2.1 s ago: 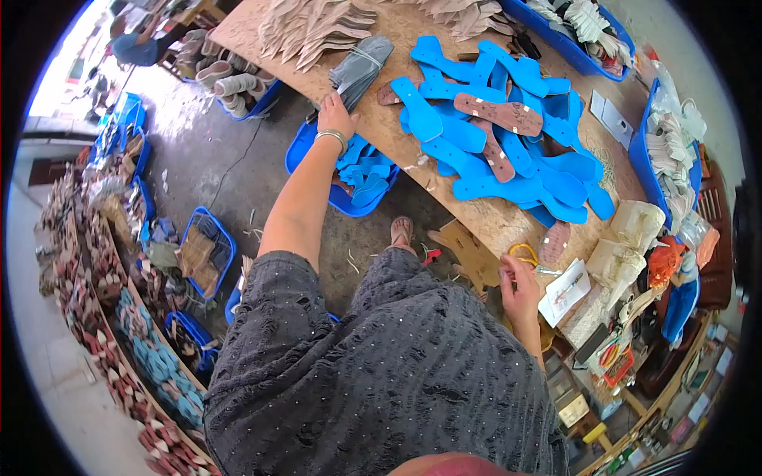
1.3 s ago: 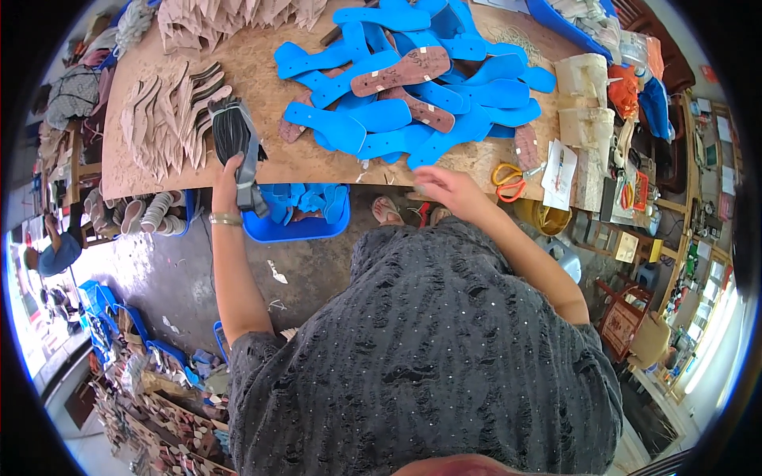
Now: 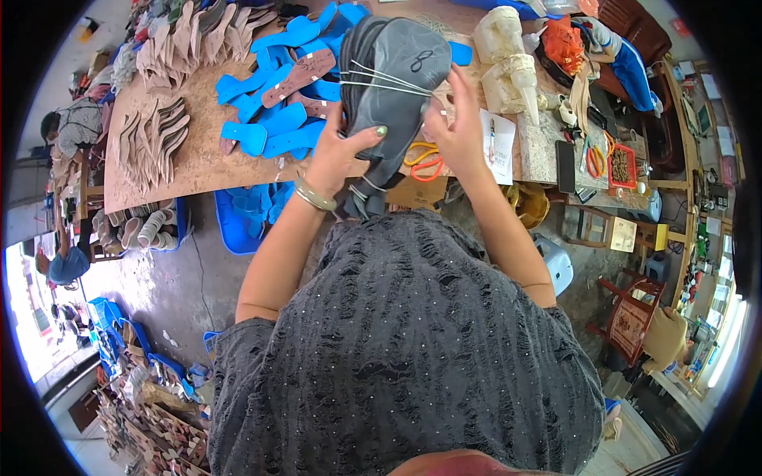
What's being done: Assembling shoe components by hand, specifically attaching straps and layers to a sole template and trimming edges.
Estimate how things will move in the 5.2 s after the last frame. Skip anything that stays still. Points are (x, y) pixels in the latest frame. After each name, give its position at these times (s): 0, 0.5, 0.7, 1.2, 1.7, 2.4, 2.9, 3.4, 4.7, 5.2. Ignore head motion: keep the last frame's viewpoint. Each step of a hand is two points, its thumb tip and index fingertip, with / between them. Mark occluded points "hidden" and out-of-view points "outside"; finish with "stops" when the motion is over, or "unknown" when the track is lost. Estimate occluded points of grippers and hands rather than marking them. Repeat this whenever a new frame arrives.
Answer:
stack of gray shoe uppers marked 8: (399, 95) (367, 148) (380, 172) (376, 157) (325, 117) (199, 116) (207, 106) (356, 12) (286, 199) (259, 228)
tied bundle of gray shoe uppers: (354, 83) (331, 137) (345, 152) (349, 139) (355, 92) (176, 132) (165, 110) (172, 141) (204, 121) (204, 121)
white tie string: (391, 81) (365, 129) (378, 146) (362, 132) (322, 121) (179, 96) (196, 99) outside (284, 187) hidden
white tie string: (367, 188) (349, 207) (342, 215) (325, 234) (313, 231) (239, 172) (276, 148) (319, 124) hidden hidden
left hand: (382, 130)/(366, 100) (351, 185)/(330, 136) (355, 207)/(336, 152) (340, 163)/(363, 154) (336, 161)/(294, 113) (169, 143)/(180, 132) (150, 115)/(157, 110) (161, 126)/(161, 127) (295, 227)/(273, 197) (269, 248)/(247, 227)
right hand: (425, 111)/(440, 76) (387, 141)/(387, 138) (400, 154)/(396, 154) (406, 113)/(394, 118) (340, 125)/(360, 86) (200, 101)/(202, 102) (220, 83)/(223, 90) (371, 18)/(352, 10) (295, 173)/(294, 177) (373, 69)/(359, 62)

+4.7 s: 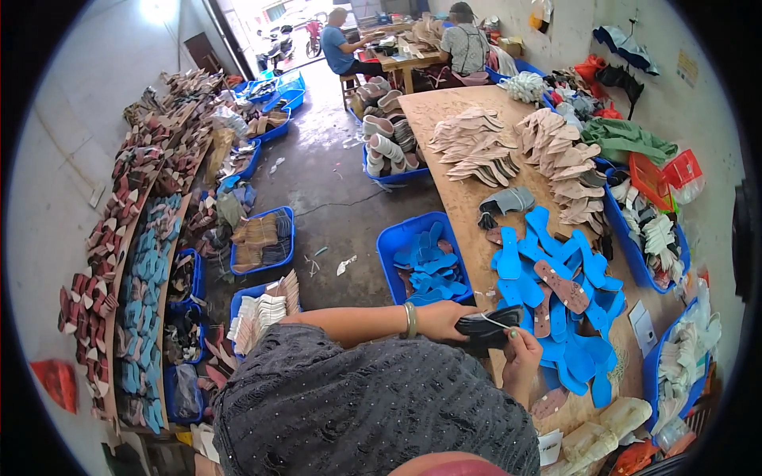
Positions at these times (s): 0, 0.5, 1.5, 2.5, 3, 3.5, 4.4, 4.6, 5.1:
stack of gray shoe uppers marked 8: (488, 327) (462, 309) (553, 286) (561, 309) (561, 326) (575, 354) (596, 371) (583, 369) (573, 374)
white tie string: hidden hidden (554, 286) (547, 328) (547, 342) (548, 387) outside outside outside
left hand: (467, 339)/(486, 314) (449, 322)/(459, 296) (566, 266)/(567, 278) (573, 311)/(573, 321) (575, 327)/(576, 333) (592, 361)/(590, 365) (607, 359)/(603, 366) (579, 370)/(574, 373) (564, 379)/(558, 380)
right hand: (513, 333)/(508, 331) (591, 359)/(593, 345) (554, 296)/(559, 292) (547, 335)/(558, 333) (542, 351)/(553, 346) (528, 400)/(538, 398) outside outside outside

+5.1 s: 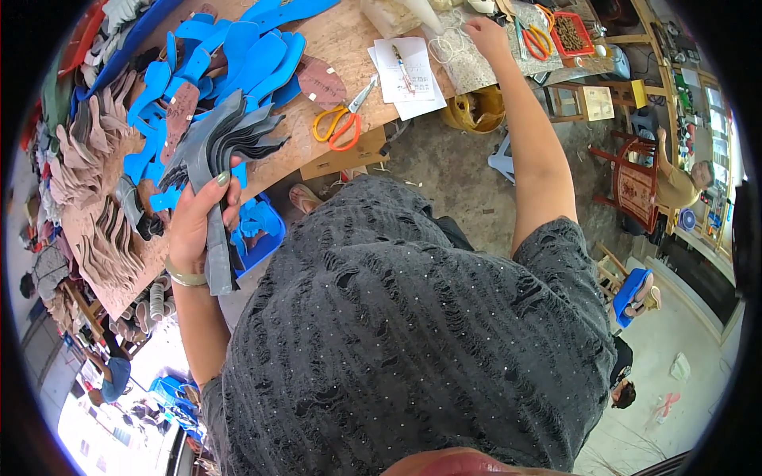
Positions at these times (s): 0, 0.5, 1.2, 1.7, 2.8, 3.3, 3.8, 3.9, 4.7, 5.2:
stack of gray shoe uppers marked 8: (218, 149) (289, 134) (286, 109) (270, 121) (133, 224) (130, 220) (137, 206) (138, 207) (138, 216) (138, 216)
left hand: (221, 175)/(237, 160) (290, 214)/(282, 199) (201, 149)/(214, 114) (256, 148)/(244, 121) (122, 254)/(124, 230) (113, 237)/(119, 223) (124, 216)/(131, 210) (126, 217)/(131, 212) (128, 196)/(130, 178) (139, 196)/(126, 172)
right hand: (460, 30)/(466, 28) (354, 95)/(291, 103) (298, 95)/(287, 77) (272, 92)/(269, 71) (123, 251)/(109, 227) (121, 230)/(113, 196) (137, 212)/(124, 197) (140, 209)/(130, 194) (135, 212)/(131, 199) (124, 201)/(127, 186)

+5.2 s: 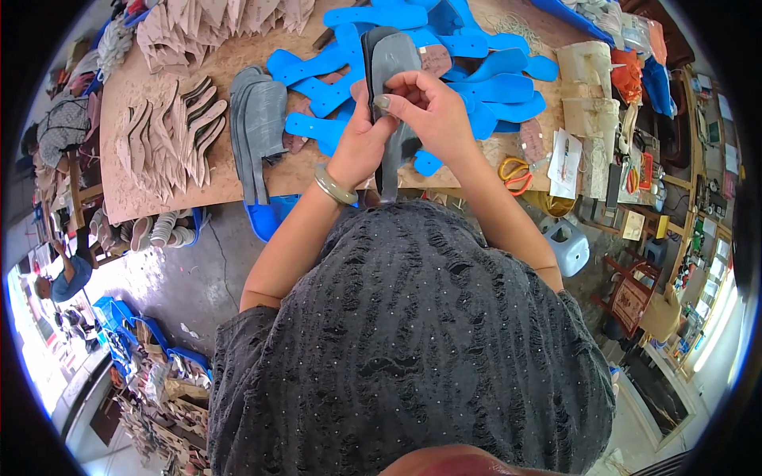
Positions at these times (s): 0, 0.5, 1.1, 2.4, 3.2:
dark gray leather upper: (395, 71) (515, 117) (577, 188) (541, 157) (556, 158)
left hand: (395, 115)/(382, 73) (483, 156)/(503, 101) (551, 199)/(576, 153) (527, 157)/(526, 140) (554, 194)/(553, 159)
right hand: (384, 103)/(392, 90) (519, 138)/(506, 129) (582, 182)/(571, 175) (561, 192)/(555, 162) (559, 169)/(551, 158)

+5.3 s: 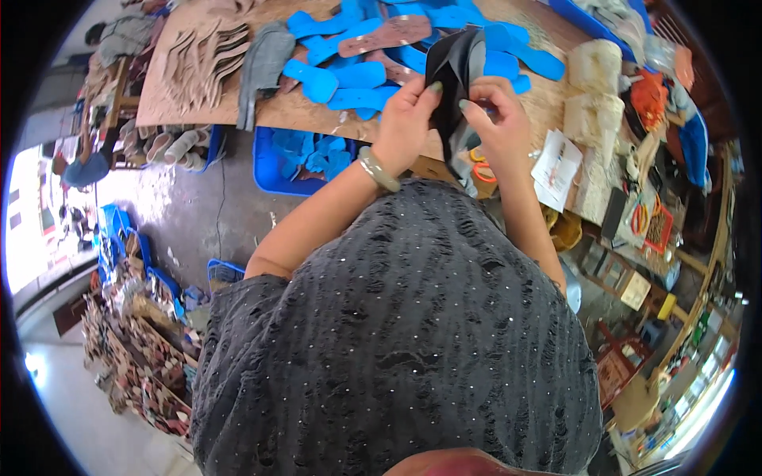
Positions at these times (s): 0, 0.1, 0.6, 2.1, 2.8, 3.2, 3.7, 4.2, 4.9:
dark gray leather upper: (467, 74) (442, 73) (402, 55) (434, 88) (440, 100) (454, 117) (390, 130) (355, 61) (358, 44)
brown-backed leather upper: (444, 74) (424, 67) (315, 72) (251, 61) stops
left hand: (436, 90)/(446, 85) (431, 86)/(439, 78) (292, 78)/(292, 64) (411, 75)/(432, 76) (432, 99)/(442, 89) (450, 130)/(456, 117) (373, 101)/(380, 102) (340, 59)/(352, 59) (316, 47)/(326, 45)
right hand: (466, 106)/(469, 95) (443, 101)/(449, 79) (417, 57)/(414, 44) (445, 90)/(448, 83) (467, 142)/(477, 130) (434, 118)/(451, 108) (387, 120)/(393, 105) (338, 75)/(357, 45) (363, 34)/(357, 31)

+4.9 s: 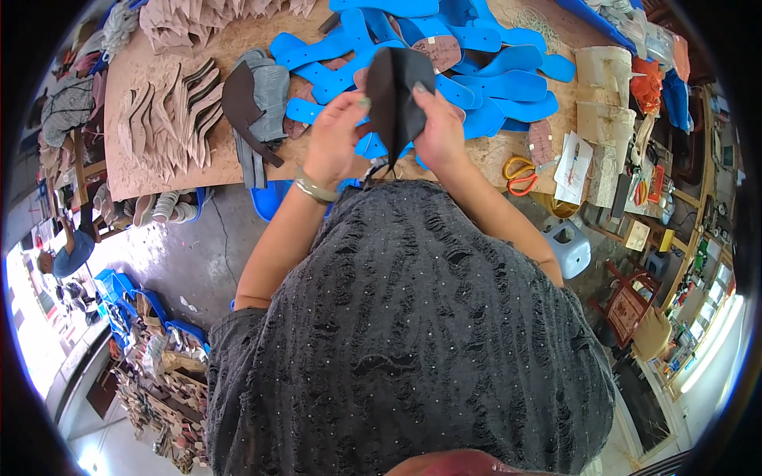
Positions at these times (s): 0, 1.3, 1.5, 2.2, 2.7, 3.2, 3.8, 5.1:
dark gray leather upper: (412, 98) (455, 142) (473, 142) (464, 157) (431, 160) (433, 147) (451, 141) (567, 193)
brown-backed leather upper: (382, 98) (237, 113) stops
blue and brown insole: (547, 64) (547, 64) (547, 64) (547, 64) (547, 64) (536, 54) (573, 63) (603, 195)
left hand: (357, 104)/(366, 96) (446, 132)/(464, 127) (447, 144)/(470, 138) (439, 152)/(470, 138) (388, 147)/(424, 131) (375, 134)/(424, 112) (394, 123)/(442, 107) (546, 161)/(579, 157)
right hand: (420, 88)/(402, 76) (474, 160)/(487, 129) (450, 204)/(453, 157) (480, 180)/(481, 143) (564, 105)/(563, 101) (526, 36)/(532, 51) (560, 69)/(564, 61) (611, 211)/(602, 199)

